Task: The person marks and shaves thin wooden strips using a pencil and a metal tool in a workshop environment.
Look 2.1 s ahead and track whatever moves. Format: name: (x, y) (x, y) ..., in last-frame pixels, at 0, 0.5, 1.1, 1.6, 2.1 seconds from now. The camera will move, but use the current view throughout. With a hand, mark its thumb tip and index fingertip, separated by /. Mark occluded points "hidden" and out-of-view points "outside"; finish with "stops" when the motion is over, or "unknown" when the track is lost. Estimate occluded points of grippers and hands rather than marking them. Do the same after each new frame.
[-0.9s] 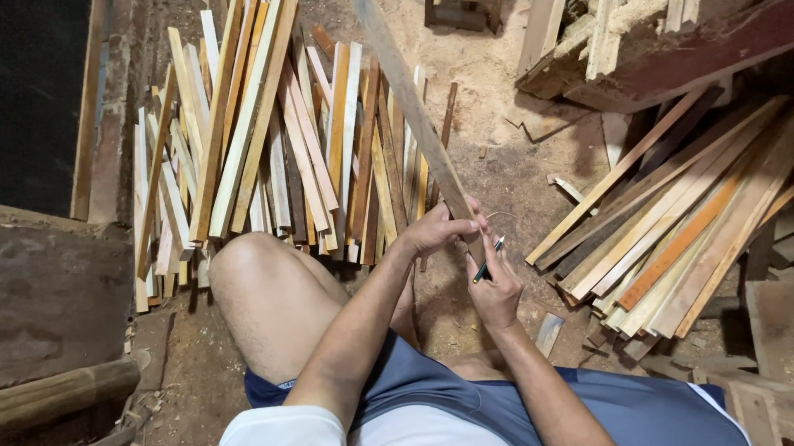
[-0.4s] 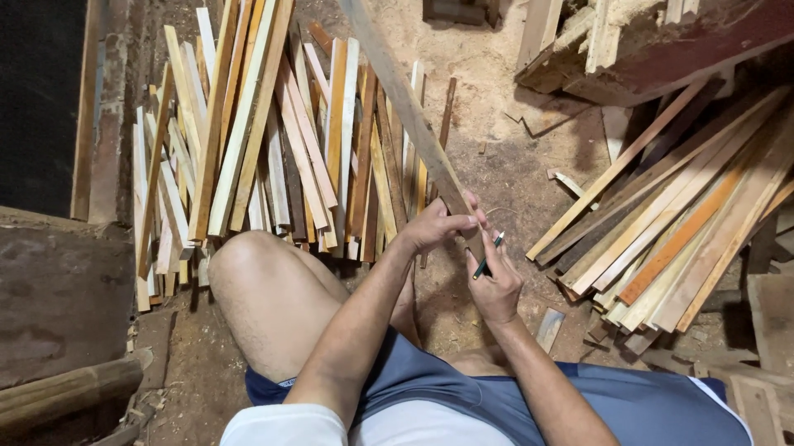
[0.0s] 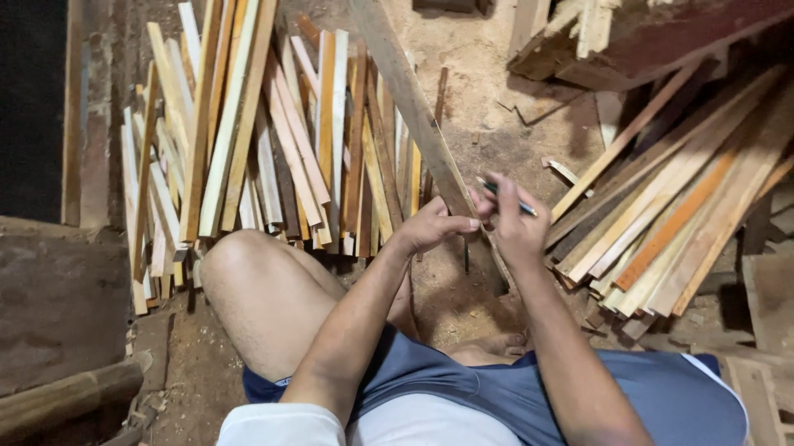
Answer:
long wooden strip: (418, 120) (423, 118) (422, 120) (374, 112) (386, 114)
dark green pencil: (507, 197) (509, 205) (508, 194) (523, 234) (526, 231)
left hand: (481, 227)/(483, 200) (475, 229)/(483, 205) (480, 222)/(484, 197) (452, 192)/(448, 167) (462, 197)/(459, 173)
right hand: (507, 175)/(491, 170) (487, 180)/(474, 196) (493, 173)/(478, 175) (502, 221)/(496, 223) (504, 219)/(508, 205)

